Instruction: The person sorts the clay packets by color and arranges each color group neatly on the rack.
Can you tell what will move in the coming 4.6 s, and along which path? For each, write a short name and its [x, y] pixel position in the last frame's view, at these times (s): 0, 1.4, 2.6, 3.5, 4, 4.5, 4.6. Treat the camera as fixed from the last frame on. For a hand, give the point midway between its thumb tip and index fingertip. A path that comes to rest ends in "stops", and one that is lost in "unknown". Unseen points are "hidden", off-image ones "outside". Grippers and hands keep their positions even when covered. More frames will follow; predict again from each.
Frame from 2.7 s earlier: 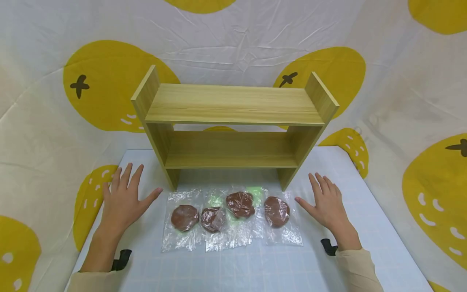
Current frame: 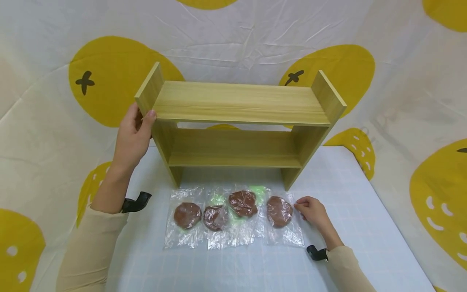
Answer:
brown clay in clear packet: [281, 215] [281, 214] [279, 208] [221, 188] [197, 182] [192, 176] [192, 174]
right hand: [298, 207] [292, 211] [290, 203] [234, 183] [207, 180] stops

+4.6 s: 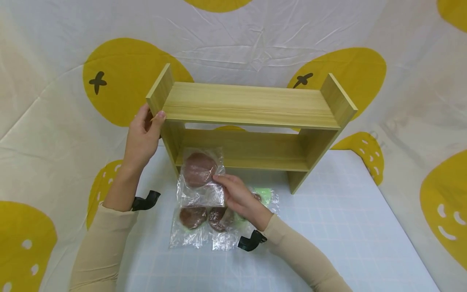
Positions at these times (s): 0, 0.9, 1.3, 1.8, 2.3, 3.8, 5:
brown clay in clear packet: [200, 174] [195, 167] [196, 161] [196, 159] [197, 152] [199, 147] [199, 147]
right hand: [212, 179] [206, 183] [206, 182] [197, 191] [197, 181] [239, 187] [273, 207]

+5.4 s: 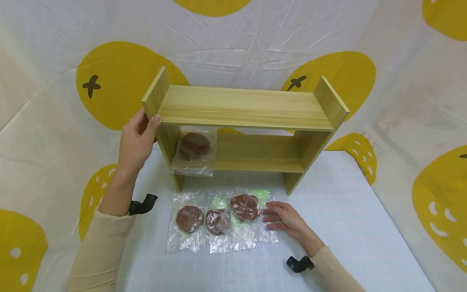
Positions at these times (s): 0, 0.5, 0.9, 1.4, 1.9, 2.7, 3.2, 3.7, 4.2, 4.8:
brown clay in clear packet: [244, 212] [244, 213] [242, 210] [242, 208] [243, 208] [244, 209] [238, 193] [226, 181] [222, 171] [222, 170]
right hand: [268, 208] [261, 206] [258, 203] [257, 209] [256, 211] [258, 207] [251, 193] [238, 185] [234, 180] [229, 193]

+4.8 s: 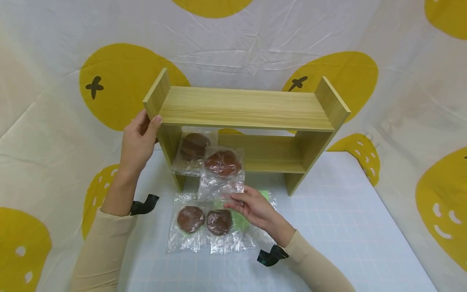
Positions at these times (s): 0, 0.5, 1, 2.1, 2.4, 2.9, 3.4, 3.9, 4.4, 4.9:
brown clay in clear packet: [223, 170] [223, 160] [224, 156] [226, 151] stops
right hand: [229, 193] [231, 182] [230, 176] [229, 175] [231, 175] [240, 190] [253, 208] [251, 217] [248, 215] [239, 214]

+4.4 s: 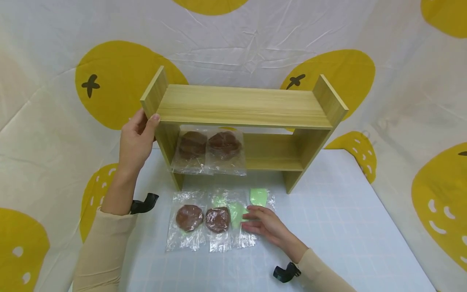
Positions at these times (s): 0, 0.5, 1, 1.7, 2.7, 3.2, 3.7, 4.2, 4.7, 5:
brown clay in clear packet: [218, 218] [218, 217] [218, 217] [222, 210] [262, 216] [266, 208] [258, 183] [248, 168] [251, 166] [250, 165]
right hand: [247, 213] [237, 212] [229, 217] [233, 214] [277, 219] [282, 210] [273, 187] [262, 175] [262, 180] [262, 180]

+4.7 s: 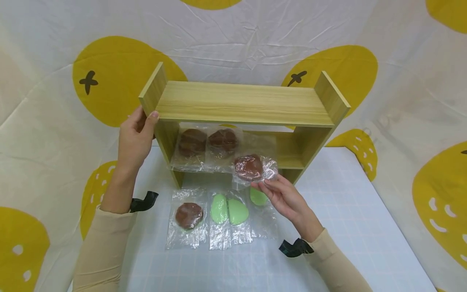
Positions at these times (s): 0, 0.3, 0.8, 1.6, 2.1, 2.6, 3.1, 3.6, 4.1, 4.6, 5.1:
brown clay in clear packet: [251, 165] [251, 163] [250, 158] [251, 155] [251, 155] [253, 150] stops
right hand: [263, 178] [263, 179] [262, 172] [260, 181] [262, 175] [260, 167] [257, 179] [238, 195] [219, 205] [210, 208] [207, 209]

